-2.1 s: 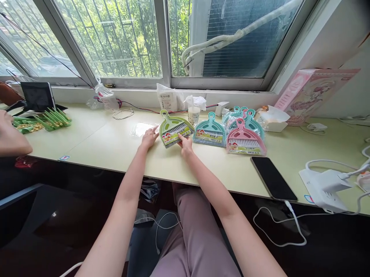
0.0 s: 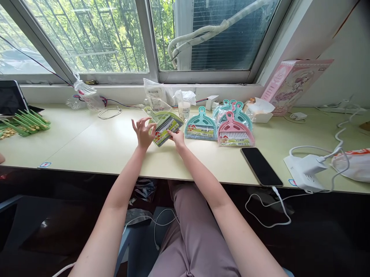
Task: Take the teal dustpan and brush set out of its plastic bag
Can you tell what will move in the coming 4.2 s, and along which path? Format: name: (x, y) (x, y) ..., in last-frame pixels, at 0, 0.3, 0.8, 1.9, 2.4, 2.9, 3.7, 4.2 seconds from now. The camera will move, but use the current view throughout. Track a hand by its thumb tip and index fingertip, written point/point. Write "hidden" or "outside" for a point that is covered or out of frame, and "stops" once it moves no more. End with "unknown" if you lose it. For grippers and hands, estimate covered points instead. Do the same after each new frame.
green dustpan and brush set: (166, 127) (165, 124) (161, 124) (171, 121) (164, 121) (165, 122) (170, 116) (163, 120)
clear plastic bag: (155, 112) (158, 104) (155, 103) (171, 109) (164, 113) (165, 116) (170, 112) (164, 116)
left hand: (154, 126)/(157, 126) (154, 127)/(156, 125) (146, 118)/(153, 116) (163, 132)/(168, 130) (160, 131)/(160, 125) (161, 132)/(162, 127) (167, 139)/(171, 144) (155, 127)/(159, 124)
right hand: (166, 130)/(169, 130) (168, 128)/(169, 128) (164, 129)/(168, 128) (173, 124)/(176, 130) (174, 125)/(173, 126) (171, 126)/(174, 123) (177, 125)/(179, 121) (172, 128)/(176, 120)

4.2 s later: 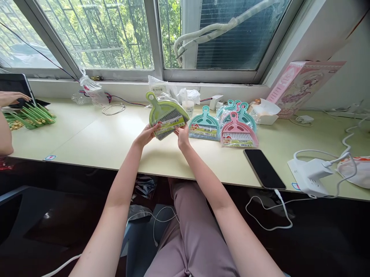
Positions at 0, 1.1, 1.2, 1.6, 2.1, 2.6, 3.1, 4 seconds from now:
left hand: (159, 124)/(162, 121) (167, 132)/(167, 126) (167, 133)/(167, 126) (164, 129)/(164, 123) stops

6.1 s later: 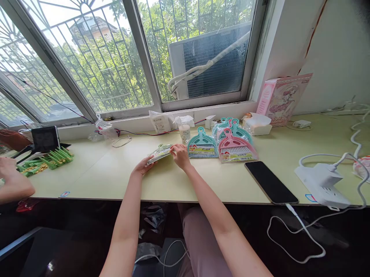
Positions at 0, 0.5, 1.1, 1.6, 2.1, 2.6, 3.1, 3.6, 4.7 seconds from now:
green dustpan and brush set: (161, 153) (160, 155) (164, 152) (166, 149) (165, 150) (162, 149) (162, 152) (155, 147) (157, 147)
clear plastic bag: (161, 153) (160, 156) (164, 152) (166, 149) (165, 150) (162, 149) (162, 152) (155, 147) (157, 147)
left hand: (155, 156)/(155, 155) (157, 163)/(156, 154) (158, 161)/(155, 148) (156, 162)/(153, 143) (156, 153)/(155, 151) (158, 155)/(155, 152) (157, 155)/(153, 154) (151, 149)/(146, 148) (186, 152)/(187, 151)
right hand: (171, 152)/(169, 153) (170, 152)/(169, 154) (173, 151)/(172, 144) (174, 152)/(175, 150) (172, 154)/(174, 150) (170, 154)/(173, 149) (171, 154)/(170, 154) (167, 156)/(164, 155) (194, 151)/(195, 142)

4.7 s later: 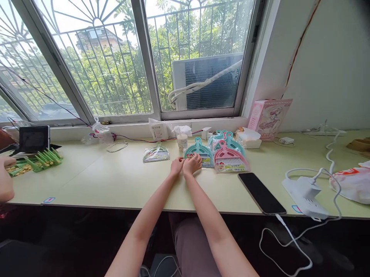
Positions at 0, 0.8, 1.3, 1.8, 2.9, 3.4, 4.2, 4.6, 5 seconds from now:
teal dustpan: (198, 154) (193, 158) (182, 151) (164, 144) (165, 155) (163, 155) (166, 157) stops
teal hand brush: (198, 152) (193, 157) (182, 150) (163, 142) (164, 154) (163, 154) (165, 156) stops
clear plastic bag: (198, 155) (193, 159) (182, 151) (165, 144) (163, 157) (161, 156) (162, 158) (159, 159) (144, 152)
colorful paper label: (204, 160) (195, 162) (186, 157) (166, 150) (167, 159) (165, 160) (168, 160) stops
right hand: (191, 159)/(193, 151) (174, 158)/(175, 149) (168, 158)/(165, 152) (173, 155)/(169, 154) (169, 159)/(171, 156) (169, 162)/(171, 155) (169, 158)/(173, 156) stops

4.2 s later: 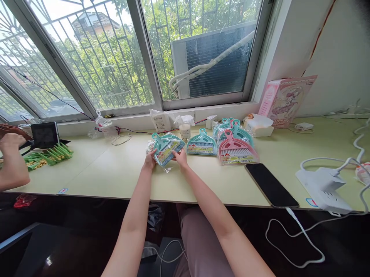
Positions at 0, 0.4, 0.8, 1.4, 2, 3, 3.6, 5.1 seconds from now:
teal dustpan: (168, 149) (171, 151) (169, 149) (170, 148) (163, 149) (169, 149) (165, 153) (157, 163)
teal hand brush: (167, 148) (170, 149) (168, 148) (170, 146) (162, 148) (170, 146) (166, 150) (187, 164)
clear plastic bag: (163, 151) (161, 152) (145, 145) (125, 156) stops
colorful paper label: (170, 152) (173, 154) (172, 153) (173, 152) (167, 157) (175, 169) (175, 169) hidden
left hand: (158, 149)/(158, 146) (157, 147)/(159, 145) (133, 149)/(137, 147) (118, 155)/(110, 152) (151, 146)/(152, 146) (166, 155)/(166, 147) (159, 153)/(162, 146) (147, 149)/(146, 151)
right hand: (171, 150)/(175, 148) (174, 151)/(178, 148) (173, 151)/(176, 147) (175, 149)/(178, 147) (169, 154)/(171, 151) (169, 149)/(171, 148) (168, 150)/(169, 148) (185, 154)/(180, 154)

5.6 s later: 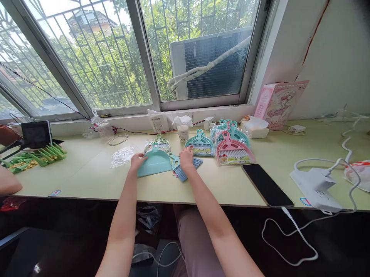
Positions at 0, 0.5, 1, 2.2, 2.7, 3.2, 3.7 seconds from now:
teal dustpan: (154, 162) (142, 149) (160, 160) (163, 160) (163, 159) (165, 162) (166, 162)
teal hand brush: (186, 165) (173, 163) (161, 159) (163, 158) (163, 157) (165, 161) (167, 161)
left hand: (149, 155)/(144, 157) (131, 149)/(132, 148) (154, 152)/(159, 148) (158, 153)/(160, 150) (158, 152)/(161, 150) (163, 157)/(164, 153) (164, 159)/(165, 154)
right hand: (184, 156)/(180, 156) (176, 150)/(172, 150) (167, 151)/(164, 148) (168, 152)/(168, 151) (170, 151)/(168, 151) (167, 151)/(169, 152) (168, 152)/(171, 156)

